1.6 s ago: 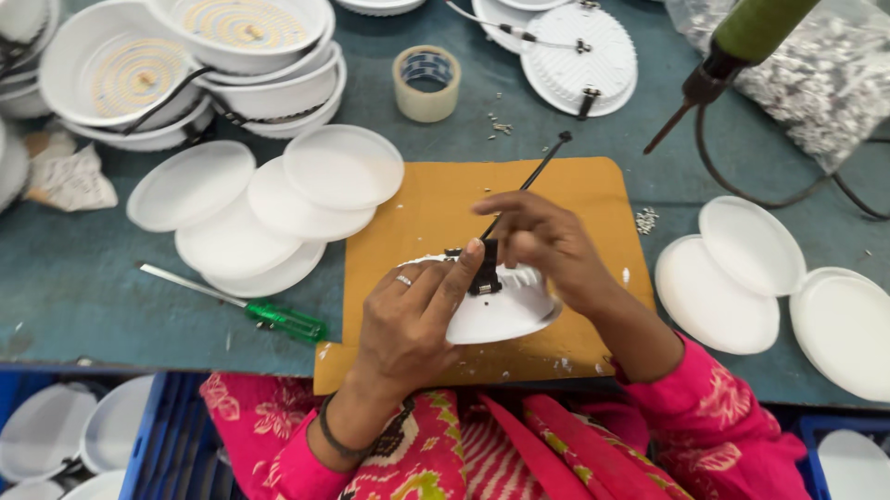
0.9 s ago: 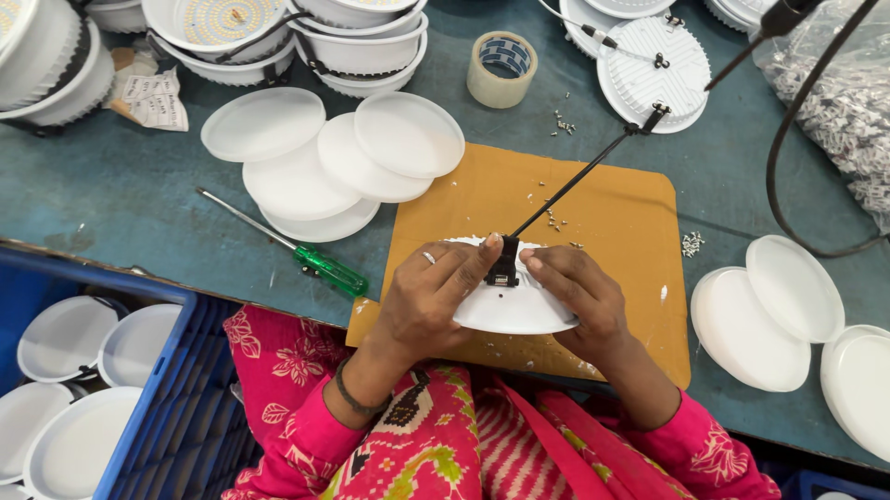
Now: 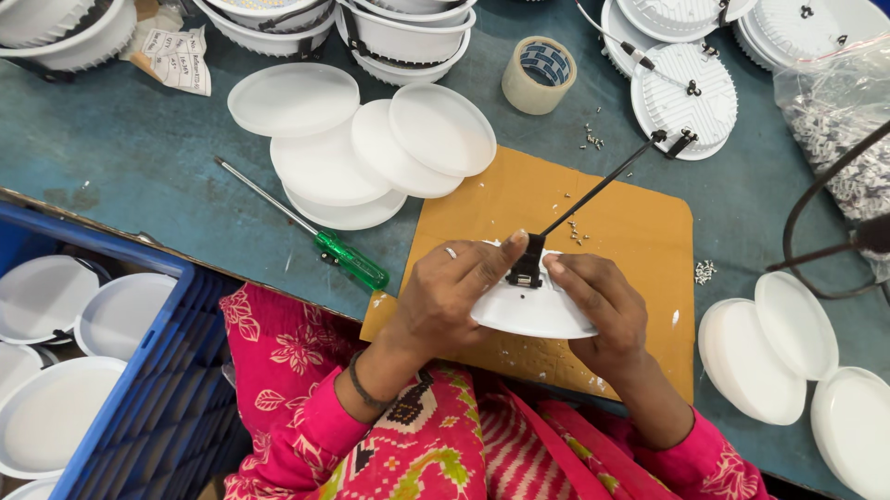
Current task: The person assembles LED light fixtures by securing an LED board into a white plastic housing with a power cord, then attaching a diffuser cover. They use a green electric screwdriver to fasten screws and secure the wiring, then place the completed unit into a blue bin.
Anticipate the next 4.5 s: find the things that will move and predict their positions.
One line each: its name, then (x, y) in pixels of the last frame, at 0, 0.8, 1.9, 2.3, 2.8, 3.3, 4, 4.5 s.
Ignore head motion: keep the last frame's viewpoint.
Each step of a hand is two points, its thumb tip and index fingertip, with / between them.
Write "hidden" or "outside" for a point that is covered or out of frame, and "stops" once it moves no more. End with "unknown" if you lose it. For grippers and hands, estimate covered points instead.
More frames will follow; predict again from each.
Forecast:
white round LED housing with black cord: (526, 292) (527, 313) (570, 299) (574, 293) (575, 284) (584, 272) stops
green electric screwdriver: (869, 236) (869, 236) (869, 236) (869, 236) (869, 236) (869, 236) outside outside
small silver screw: hidden hidden hidden (628, 298) (623, 281) (620, 273) (612, 274) (612, 273)
left hand: (512, 294)/(525, 227) (511, 325)/(520, 275) (550, 297)/(617, 243) (574, 294)/(641, 237) (591, 287)/(653, 221) (593, 279)/(639, 200) stops
right hand: (556, 294)/(552, 260) (637, 228)/(633, 215) (712, 249)/(716, 245) (639, 310)/(642, 301) (631, 296)/(639, 285) (628, 281)/(636, 261) outside outside

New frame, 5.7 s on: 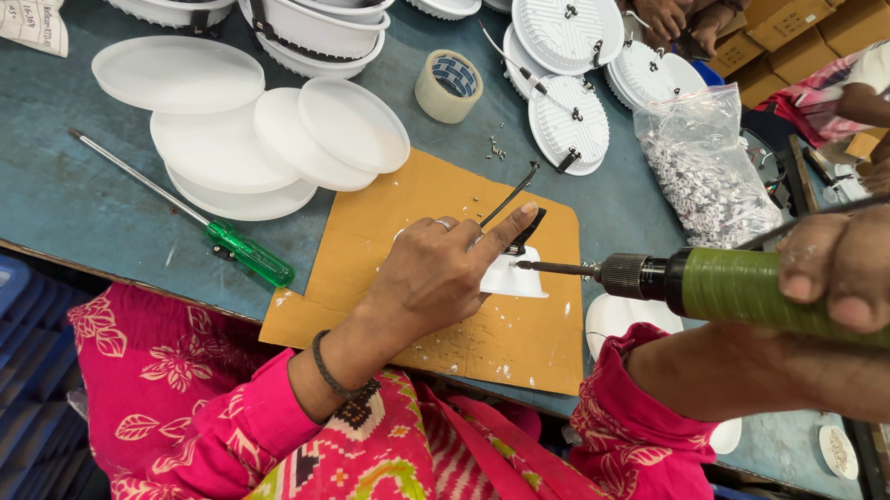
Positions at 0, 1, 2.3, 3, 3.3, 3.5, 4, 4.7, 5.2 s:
white round LED housing with black cord: (480, 267) (478, 252) (461, 297) (453, 303) (446, 311) (449, 312) (451, 309) (455, 301) (456, 295)
green electric screwdriver: (751, 287) (733, 243) (848, 21) stops
left hand: (486, 275)/(526, 199) (472, 259)/(515, 193) (453, 306)/(471, 260) (450, 313)/(490, 235) (434, 325)/(472, 252) (423, 334)/(469, 248) (453, 344)/(480, 246) (447, 321)/(506, 244) (456, 313)/(510, 234)
right hand: outside/(876, 315) (884, 244)/(854, 230) (490, 347)/(513, 270) (510, 288)/(501, 282) (480, 249)/(464, 259) (505, 279)/(498, 262) (596, 269)/(594, 260) (561, 299)/(564, 294) (509, 300)/(501, 290)

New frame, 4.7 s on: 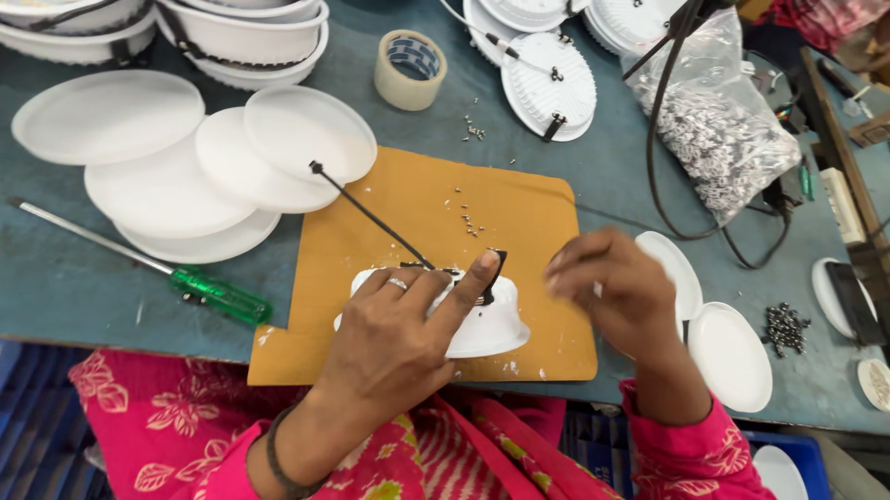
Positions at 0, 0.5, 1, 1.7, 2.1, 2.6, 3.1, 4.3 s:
white round LED housing with black cord: (445, 314) (445, 305) (449, 304) (453, 297) (451, 299) (445, 298) stops
green electric screwdriver: (681, 25) (681, 25) (681, 25) (771, 94) (801, 173) (794, 126) (802, 250) (785, 284)
left hand: (442, 332)/(488, 248) (451, 321)/(491, 235) (455, 314)/(487, 231) (446, 304)/(479, 222) (445, 309)/(476, 222) (445, 307)/(464, 222) (439, 314)/(470, 230) (456, 316)/(483, 228)
right hand: (562, 287)/(563, 284) (504, 299)/(493, 292) (542, 302)/(550, 287) (844, 44)/(817, 25) (879, 185)/outside (820, 145)/(864, 61) outside (831, 266)/outside

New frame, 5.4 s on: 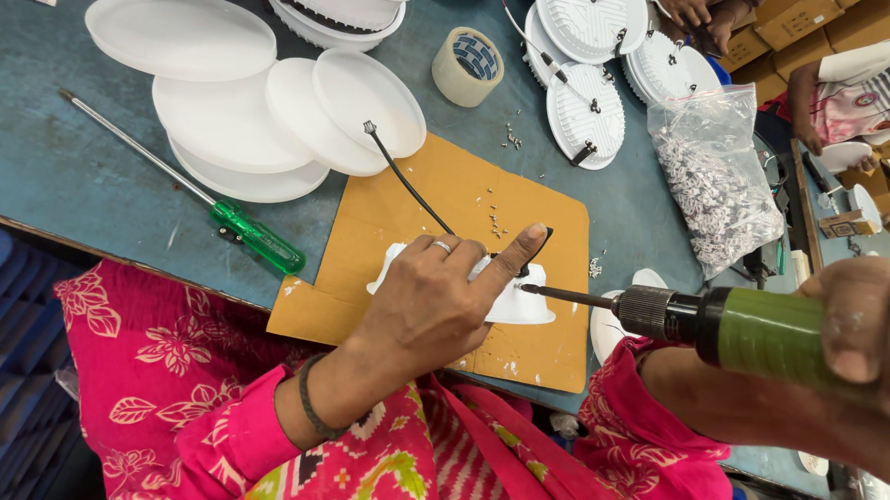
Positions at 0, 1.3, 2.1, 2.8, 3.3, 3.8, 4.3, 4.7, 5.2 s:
white round LED housing with black cord: (473, 286) (475, 280) (421, 356) (428, 325) (435, 302) (454, 296) stops
green electric screwdriver: (779, 333) (743, 321) (675, 304) (700, 274) (677, 278) (680, 273) (672, 274) (670, 288) (675, 286)
left hand: (475, 298)/(533, 221) (481, 278)/(537, 216) (404, 391)/(424, 371) (368, 330)/(405, 326) (408, 346)/(425, 281) (479, 331)/(477, 299) stops
right hand: (818, 338)/outside (791, 353)/(787, 327) (741, 298)/(711, 286) (814, 293)/(750, 238) (816, 319)/(729, 246) (821, 341)/(704, 241) (812, 330)/(695, 245) (775, 294)/(683, 271) (810, 324)/(689, 259)

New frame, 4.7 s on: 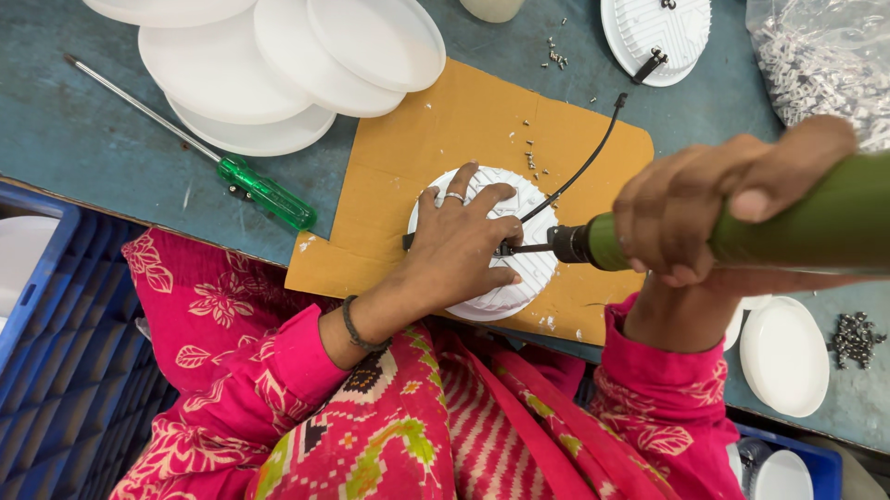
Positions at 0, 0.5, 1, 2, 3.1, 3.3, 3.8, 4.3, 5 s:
green electric screwdriver: (744, 225) (757, 242) (746, 221) (808, 244) (856, 212) (874, 189) outside stops
left hand: (506, 280)/(509, 247) (509, 281)/(507, 248) (510, 281)/(507, 246) (506, 270)/(503, 248) (505, 267)/(502, 249) (503, 263)/(501, 251) (486, 262)/(481, 244) (548, 177)/(544, 124) (663, 151)/(652, 137)
right hand: outside/(756, 201) outside/(767, 183) outside/(743, 163) outside/(806, 183) outside/(750, 149) outside/(861, 109) (524, 233)/(538, 209) (520, 218)/(530, 219) (530, 222)/(536, 218)

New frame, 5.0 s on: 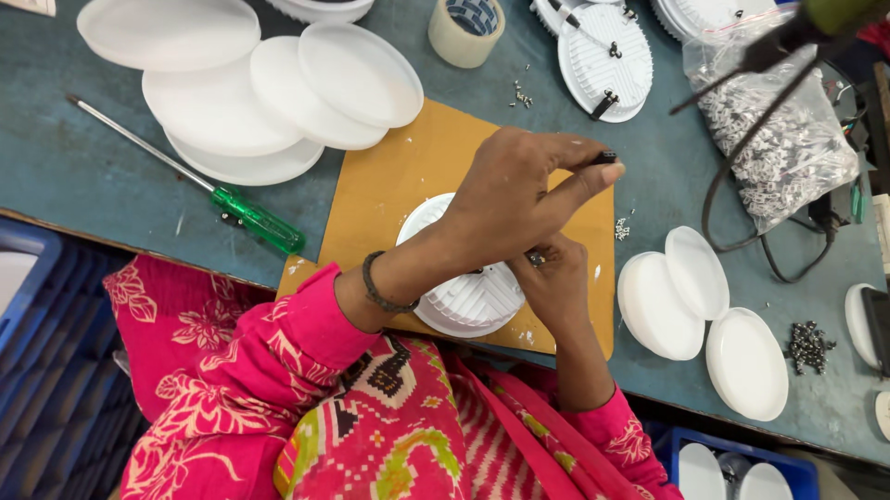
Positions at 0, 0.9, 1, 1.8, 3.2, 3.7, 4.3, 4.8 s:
white round LED housing with black cord: (463, 267) (464, 261) (462, 261) (473, 255) (475, 252) (478, 253) (476, 246) (482, 246)
left hand: (612, 174)/(604, 163) (643, 191)/(632, 175) (655, 204)/(644, 189) (648, 391)/(623, 380) (679, 379)/(656, 355) (677, 388)/(650, 369) (665, 384)/(645, 364) (670, 388)/(642, 366)
right hand: (505, 244)/(511, 241) (511, 243)/(517, 217) (516, 244)/(517, 218) (517, 262)/(514, 246) (521, 259)/(518, 246) (520, 260)/(522, 247) (520, 256)/(519, 242) (535, 256)/(523, 240)

